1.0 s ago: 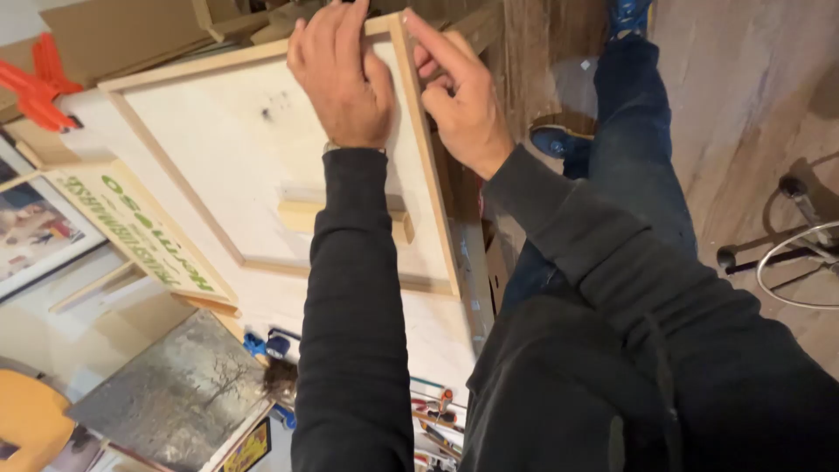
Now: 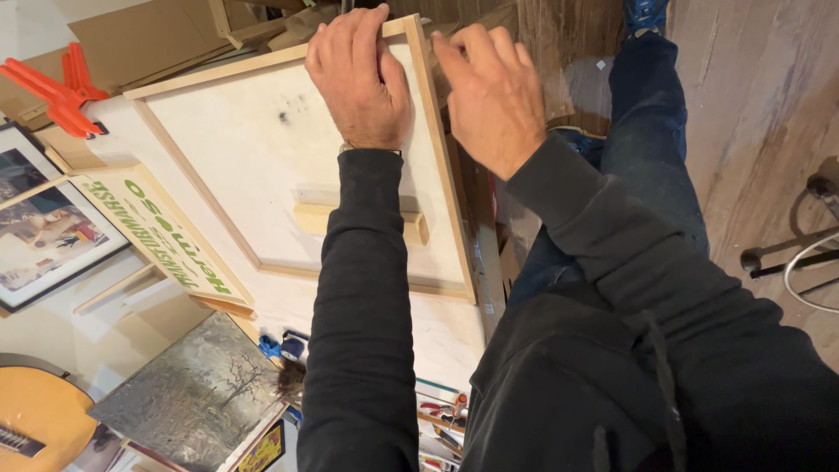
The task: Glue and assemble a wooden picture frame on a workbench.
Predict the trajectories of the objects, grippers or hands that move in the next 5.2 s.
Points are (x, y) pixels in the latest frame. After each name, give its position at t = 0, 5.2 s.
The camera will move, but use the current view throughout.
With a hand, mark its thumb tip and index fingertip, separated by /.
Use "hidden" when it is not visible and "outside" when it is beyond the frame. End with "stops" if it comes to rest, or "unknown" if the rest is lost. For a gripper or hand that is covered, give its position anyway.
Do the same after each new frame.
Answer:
light wooden picture frame: (321, 164) (297, 199)
yellow sanding block: (359, 223) (457, 146)
left hand: (378, 45)/(379, 7) (405, 68)/(350, 32)
right hand: (460, 88)/(436, 32) (433, 160)/(454, 108)

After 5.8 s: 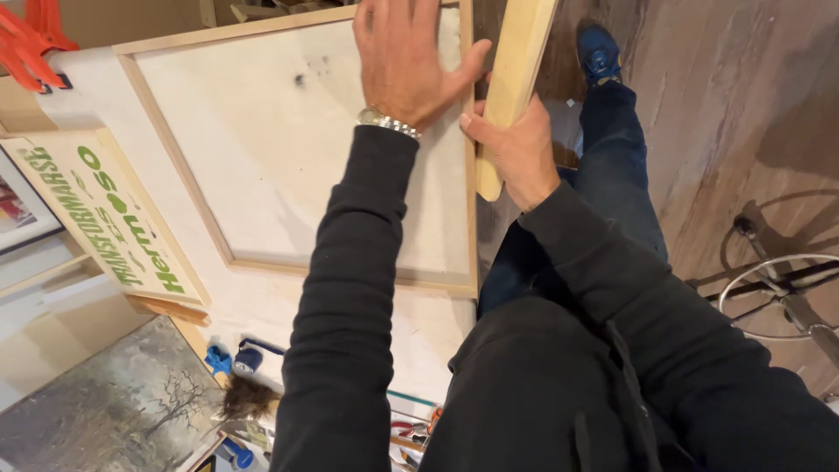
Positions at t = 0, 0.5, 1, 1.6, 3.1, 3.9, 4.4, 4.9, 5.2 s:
light wooden picture frame: (319, 151) (320, 144) (337, 129) (343, 108) (362, 109) (363, 110) (367, 97) (360, 89) (369, 93)
yellow sanding block: (514, 84) (483, 106) (482, 74) (477, 49) (500, 21) (501, 27) (514, 137) (499, 31) (517, 125)
left hand: (474, 42)/outside (409, 15)/outside outside outside outside outside outside outside outside
right hand: (466, 122)/(486, 79) (475, 141)/(503, 83) (478, 116)/(503, 48) (480, 100)/(499, 37) (482, 44)/outside (490, 60)/outside (501, 132)/(535, 64) (495, 69)/outside (505, 113)/(539, 40)

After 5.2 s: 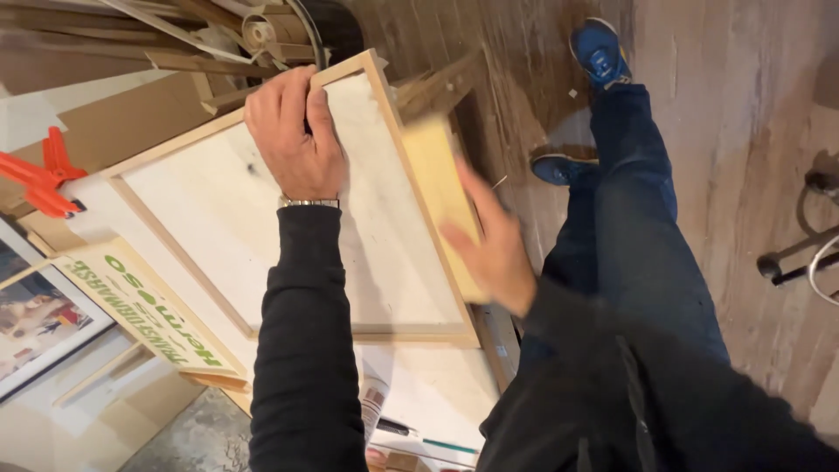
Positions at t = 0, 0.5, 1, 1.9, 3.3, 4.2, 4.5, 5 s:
light wooden picture frame: (299, 212) (294, 204) (289, 207) (260, 211) (270, 233) (293, 251) (293, 255) (299, 255)
yellow sanding block: (446, 207) (403, 85) (387, 23) (398, 82) outside (443, 125) (472, 116) (410, 121)
left hand: (311, 83)/(305, 66) (306, 82)/(304, 64) (303, 77)/(299, 59) (300, 83)/(292, 60) (300, 128)/(298, 116) (314, 170)/(315, 164) (310, 170)/(314, 168) (308, 161)/(314, 158)
right hand: (434, 195)/(446, 125) (399, 111)/(411, 42) (366, 20)/outside (394, 93)/(396, 42) outside (482, 128)/(435, 115) (476, 126)/(432, 115) (456, 143)/(399, 127)

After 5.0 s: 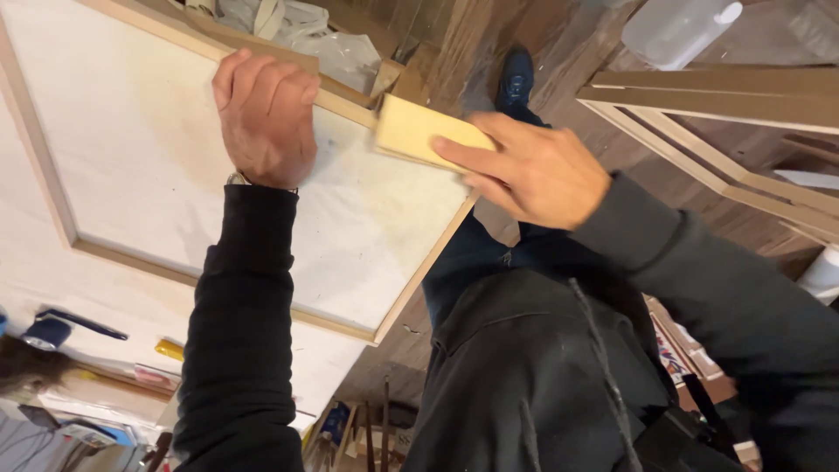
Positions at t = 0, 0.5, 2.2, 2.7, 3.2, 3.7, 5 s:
light wooden picture frame: (225, 170) (231, 158) (242, 118) (243, 98) (186, 70) (144, 149) (344, 151)
yellow sanding block: (459, 147) (519, 161) (474, 197) (487, 144) (507, 114) (526, 88) (534, 92)
left hand: (308, 85)/(313, 86) (300, 78)/(309, 77) (28, 23)/outside (47, 70)/(37, 58) (87, 171)/(83, 171) (303, 225)/(272, 205) (477, 174)/(466, 164)
right hand: (479, 187)/(450, 145) (503, 164)/(472, 127) (444, 211)/(462, 168) (457, 163)/(476, 118) unknown

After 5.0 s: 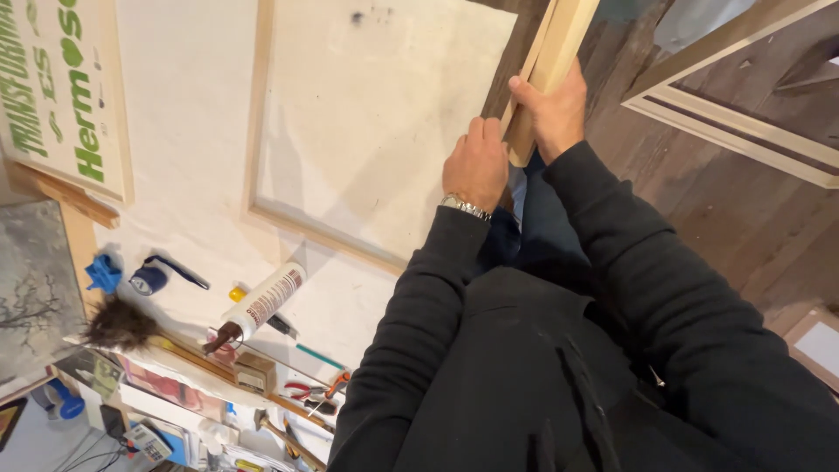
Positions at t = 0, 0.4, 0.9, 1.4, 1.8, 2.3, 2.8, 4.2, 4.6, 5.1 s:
light wooden picture frame: (387, 111) (389, 112) (364, 117) (364, 131) (366, 107) stops
yellow sanding block: (551, 63) (544, 62) (398, 95) (388, 90) stops
white glue bottle with brown nozzle: (262, 303) (262, 303) (262, 303) (262, 303) (281, 277) (297, 164) (343, 123) (404, 89) (262, 68) (260, 90)
left hand: (507, 148)/(496, 135) (500, 155)/(487, 136) (460, 170)/(451, 155) (317, 276)/(263, 291) (300, 261)/(257, 271) (329, 151)/(347, 124) (345, 167)/(347, 115) (370, 143)/(368, 101) (250, 78)/(196, 48) (235, 111)/(202, 104)
right hand: (516, 80)/(536, 57) (511, 87)/(527, 64) (385, 120)/(352, 89) (436, 154)/(453, 169) (607, 199)/(615, 185) (453, 161)/(431, 136) (456, 162)/(430, 139) (487, 163)/(459, 129) (560, 99)/(545, 67) (493, 52)/(504, 12)

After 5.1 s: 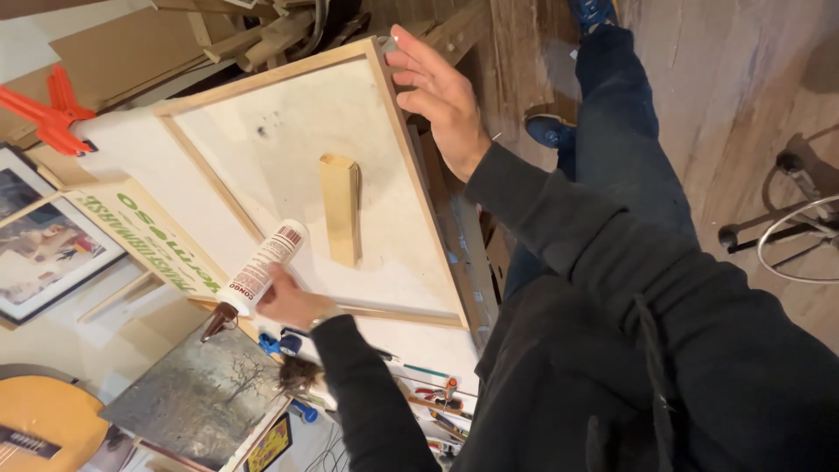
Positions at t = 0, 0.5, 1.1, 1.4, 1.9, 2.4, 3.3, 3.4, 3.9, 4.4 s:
light wooden picture frame: (315, 190) (315, 190) (327, 186) (324, 191) (318, 191) (319, 190) (319, 186) (319, 187) (320, 173) hidden
white glue bottle with brown nozzle: (261, 270) (229, 291) stops
left hand: (270, 267)/(252, 272) (353, 56)/(333, 13) (351, 33)/(361, 27) (357, 68)/(346, 39) (352, 68)/(338, 44) (354, 70)/(336, 46) (355, 65)/(338, 43) (356, 66)/(336, 42) (353, 66)/(329, 35) unknown
right hand: (410, 100)/(399, 32) (401, 106)/(389, 24) (409, 105)/(397, 21) (408, 105)/(395, 20) (399, 105)/(396, 25) (413, 75)/(421, 10) (533, 3)/outside (509, 51)/(483, 40) (421, 159)/(412, 125) (536, 185)/(551, 185)

